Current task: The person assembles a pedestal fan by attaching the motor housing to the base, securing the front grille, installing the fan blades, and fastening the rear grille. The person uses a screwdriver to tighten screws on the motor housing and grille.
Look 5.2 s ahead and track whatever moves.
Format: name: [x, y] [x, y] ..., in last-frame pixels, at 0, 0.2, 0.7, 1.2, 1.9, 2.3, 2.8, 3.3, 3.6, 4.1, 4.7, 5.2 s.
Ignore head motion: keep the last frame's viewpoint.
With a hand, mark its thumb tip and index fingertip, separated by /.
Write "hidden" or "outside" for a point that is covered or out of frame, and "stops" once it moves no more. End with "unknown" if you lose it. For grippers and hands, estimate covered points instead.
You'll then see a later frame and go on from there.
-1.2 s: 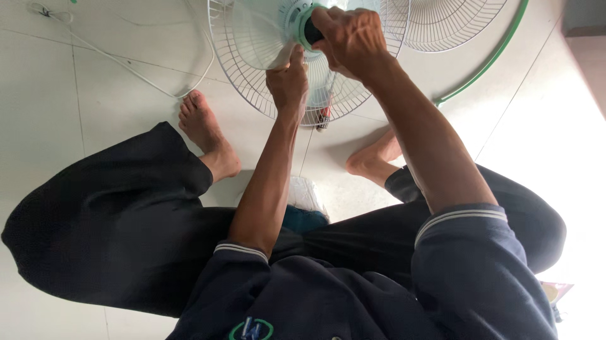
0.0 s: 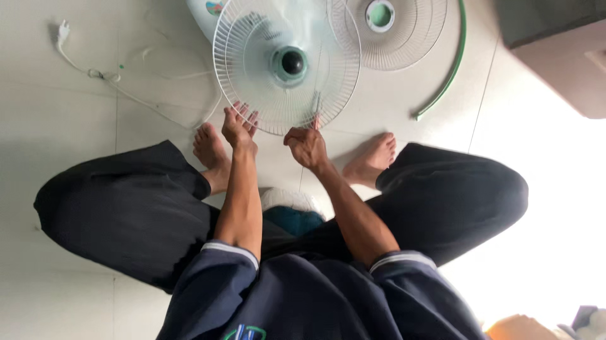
wire grille with green center badge: [381, 16] [381, 16] [381, 16] [381, 16] [381, 16] [381, 16] [381, 16] [381, 16] [381, 16] [381, 16] [399, 26] [410, 8]
left hand: [227, 109]/[239, 103] [232, 108]/[240, 104] [235, 106]/[241, 102] [236, 105]/[244, 101] [235, 107]/[242, 103] [236, 103]/[243, 100] [236, 102]/[243, 99] [235, 101]/[242, 98] [235, 101]/[242, 98] [232, 103]/[230, 100] [235, 93]/[226, 93] [236, 100]/[230, 95]
right hand: [295, 142]/[289, 140] [310, 121]/[309, 108] [311, 105]/[317, 79] [345, 75]/[329, 36] [286, 124]/[299, 126] [312, 102]/[307, 78] [341, 76]/[351, 64] [334, 86]/[351, 57] [336, 83]/[343, 80] [387, 77]/[397, 68] [380, 94]/[381, 83] [419, 42]/[424, 43]

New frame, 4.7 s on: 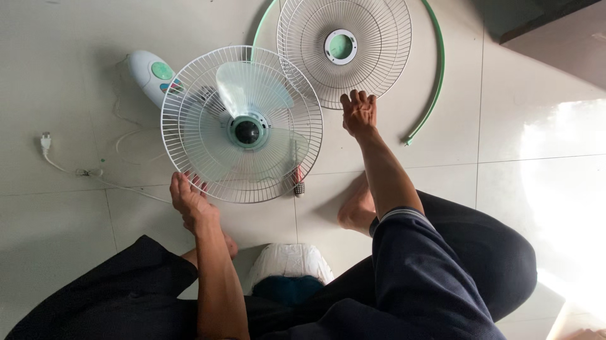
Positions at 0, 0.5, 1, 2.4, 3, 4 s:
wire grille with green center badge: [341, 46] [353, 24] outside [265, 113] [266, 110] [255, 118]
left hand: [179, 177]/[175, 173] [189, 176]/[184, 168] [169, 170]/[155, 165] [148, 132]/[154, 129] [141, 135]/[135, 139] [179, 132]/[159, 128]
right hand: [346, 115]/[345, 105] [368, 57]/[375, 56] outside [326, 73]/[332, 89] [362, 94]/[338, 104] [304, 139]/[321, 138]

